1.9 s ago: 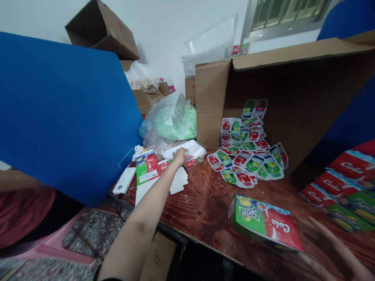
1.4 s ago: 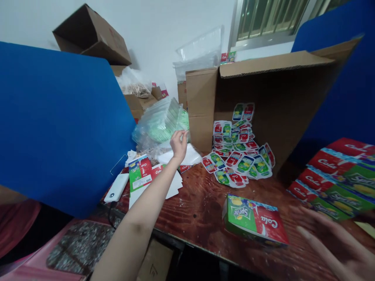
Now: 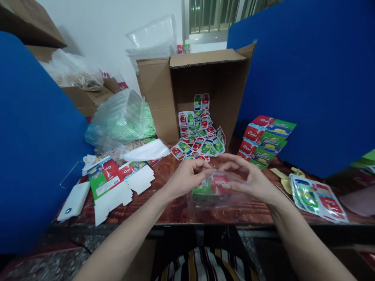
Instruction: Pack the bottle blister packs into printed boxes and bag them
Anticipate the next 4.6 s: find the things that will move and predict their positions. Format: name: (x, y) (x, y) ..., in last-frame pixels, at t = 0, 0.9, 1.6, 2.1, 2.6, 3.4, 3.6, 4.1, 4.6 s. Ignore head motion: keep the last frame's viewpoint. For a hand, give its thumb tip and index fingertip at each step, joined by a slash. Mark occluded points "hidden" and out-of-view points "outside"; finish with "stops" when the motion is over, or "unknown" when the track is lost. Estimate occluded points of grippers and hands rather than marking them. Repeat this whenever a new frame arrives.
clear plastic bag: (218, 194) (245, 236) (248, 261) (223, 258) (225, 229) (212, 162) (210, 163) (210, 171) (213, 174)
left hand: (215, 171)/(213, 175) (207, 186)/(200, 190) (232, 243)/(228, 214) (209, 235)/(207, 225) (196, 219)/(189, 218) (195, 167)/(190, 170) (194, 168)/(190, 170) unknown
right hand: (224, 185)/(220, 160) (263, 222)/(248, 234) (211, 229)/(207, 229) (250, 243)/(232, 236) unknown

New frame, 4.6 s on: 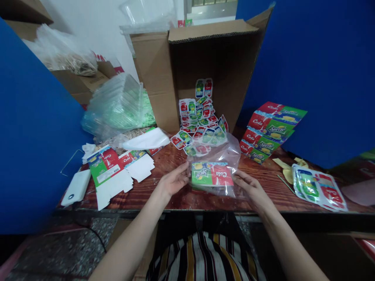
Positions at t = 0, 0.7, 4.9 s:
clear plastic bag: (214, 162) (215, 162) (211, 176)
right hand: (233, 178)/(232, 172) (227, 190)/(233, 173) unknown

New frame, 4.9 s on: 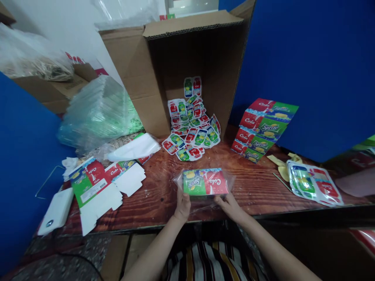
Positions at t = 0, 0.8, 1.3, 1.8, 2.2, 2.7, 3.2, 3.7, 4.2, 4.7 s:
red and green Cola/Sprite box: (205, 183) (207, 208) (207, 208) (207, 208) (211, 208) (214, 210) (218, 202) (218, 202) (217, 197) (217, 197)
clear plastic bag: (205, 185) (208, 218) (208, 220) (212, 226) (215, 223) (221, 239) (223, 230) (226, 233) (227, 225) (231, 233)

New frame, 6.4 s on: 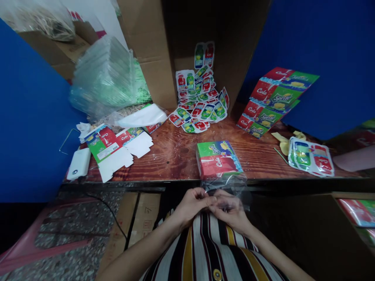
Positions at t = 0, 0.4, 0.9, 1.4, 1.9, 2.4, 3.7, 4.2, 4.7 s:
red and green Cola/Sprite box: (218, 160) (218, 160) (218, 160) (218, 160) (218, 160) (215, 154) (207, 134) stops
clear plastic bag: (223, 181) (225, 182) (225, 185) (224, 181) (223, 180) (221, 165) (208, 129) stops
left hand: (217, 199)/(209, 201) (214, 198)/(211, 201) (211, 198)/(204, 201) (211, 195)/(204, 198) (211, 196)/(203, 198) (202, 179)/(199, 180) (189, 130)/(191, 135) (192, 128)/(192, 126) (195, 132)/(194, 126)
right hand: (211, 206)/(213, 213) (220, 204)/(222, 209) (267, 219)/(267, 219) unknown

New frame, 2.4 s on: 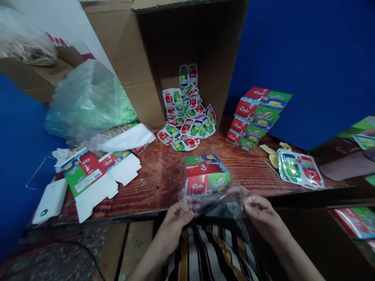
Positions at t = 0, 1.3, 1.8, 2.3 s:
red and green Cola/Sprite box: (206, 176) (197, 151) stops
clear plastic bag: (212, 194) (197, 149) stops
left hand: (193, 213)/(190, 213) (178, 152)/(180, 157) (181, 150)/(180, 146) (183, 153)/(182, 147)
right hand: (246, 205)/(244, 206) (217, 150)/(216, 154) (217, 148)/(218, 148) unknown

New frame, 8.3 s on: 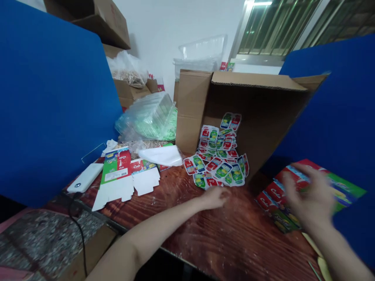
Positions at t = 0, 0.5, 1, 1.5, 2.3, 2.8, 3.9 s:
flat printed box blank: (116, 176) (116, 176) (116, 176) (116, 176) (118, 170) hidden (169, 260)
bunch of bottle blister packs: (209, 149) (211, 148) (211, 150) (209, 174) (206, 178) (206, 174) (206, 174)
left hand: (228, 199)/(231, 195) (189, 183)/(189, 174) (187, 181)/(188, 174) (178, 177)/(178, 181) (113, 175)/(105, 170) unknown
right hand: (283, 179)/(293, 164) (209, 155)/(207, 144) (211, 154)/(205, 144) (215, 187)/(205, 173) (212, 193)/(203, 178) (183, 202)/(181, 193) (239, 254)/(229, 237)

